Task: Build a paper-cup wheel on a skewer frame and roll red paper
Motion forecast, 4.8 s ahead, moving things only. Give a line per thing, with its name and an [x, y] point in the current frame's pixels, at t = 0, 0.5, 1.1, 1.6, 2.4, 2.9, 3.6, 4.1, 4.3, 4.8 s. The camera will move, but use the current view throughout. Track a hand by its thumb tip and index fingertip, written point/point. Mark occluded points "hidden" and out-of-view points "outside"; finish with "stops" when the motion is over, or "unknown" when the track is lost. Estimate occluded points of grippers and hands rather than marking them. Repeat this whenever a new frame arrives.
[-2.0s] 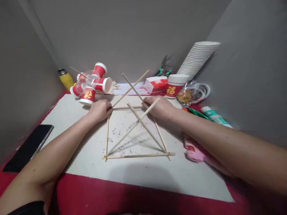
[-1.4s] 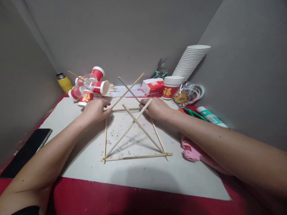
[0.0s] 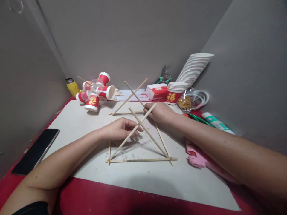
wooden stick frame: [139, 126] [138, 125] [138, 126] [138, 127] [138, 126] [138, 126] [137, 125] [131, 120] [130, 118] [130, 117]
pink hot glue gun: [203, 160] [203, 160] [203, 160] [203, 160] [203, 160] [203, 160] [203, 160] [203, 160] [208, 158] [213, 165]
left hand: [141, 136]/[144, 137] [130, 125]/[133, 126] [117, 116]/[112, 119] [116, 115]/[115, 111] [115, 114]/[114, 114] [115, 114]/[114, 115] [116, 113]/[114, 114] [117, 112]/[113, 113] stops
right hand: [145, 109]/[147, 113] [148, 111]/[148, 113] [156, 110]/[153, 107] [152, 113]/[152, 110] [150, 112]/[151, 113] [151, 112]/[152, 114] [154, 111]/[154, 108] [215, 162]/[209, 153] [218, 168]/[208, 154] [230, 177]/[209, 160]

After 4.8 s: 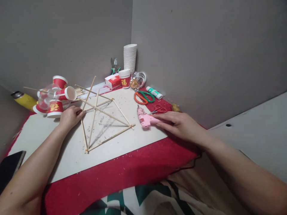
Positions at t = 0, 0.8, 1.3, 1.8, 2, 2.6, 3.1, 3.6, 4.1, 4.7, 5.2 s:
wooden stick frame: [99, 112] [105, 113] [101, 114] [103, 118] [102, 118] [101, 117] [102, 117] [102, 117] [101, 116] stops
pink hot glue gun: [150, 120] [161, 111] stops
left hand: [85, 112]/[83, 113] [85, 113]/[84, 114] [84, 112]/[83, 114] [84, 113]/[82, 114] [85, 113]/[83, 114] [85, 111]/[83, 109] [85, 109]/[83, 104] [85, 110]/[84, 106] [84, 109]/[81, 104] stops
right hand: [157, 123]/[150, 119] [152, 110]/[148, 107] [99, 119]/[97, 113] [100, 126]/[101, 126] [101, 126]/[100, 125] [101, 124]/[99, 123] [104, 125]/[102, 125] [105, 125]/[103, 126] [105, 125]/[103, 127] [105, 126]/[103, 126] [105, 126]/[102, 124]

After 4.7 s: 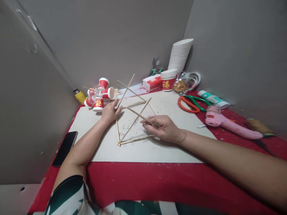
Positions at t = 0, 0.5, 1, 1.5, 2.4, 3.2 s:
left hand: [119, 108]/[116, 100] [118, 107]/[116, 100] [118, 108]/[116, 101] [119, 108]/[117, 102] [119, 108]/[117, 103] [115, 102]/[115, 101]

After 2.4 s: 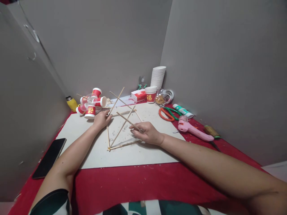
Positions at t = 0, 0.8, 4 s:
left hand: [111, 115]/[110, 111] [108, 110]/[108, 109] unknown

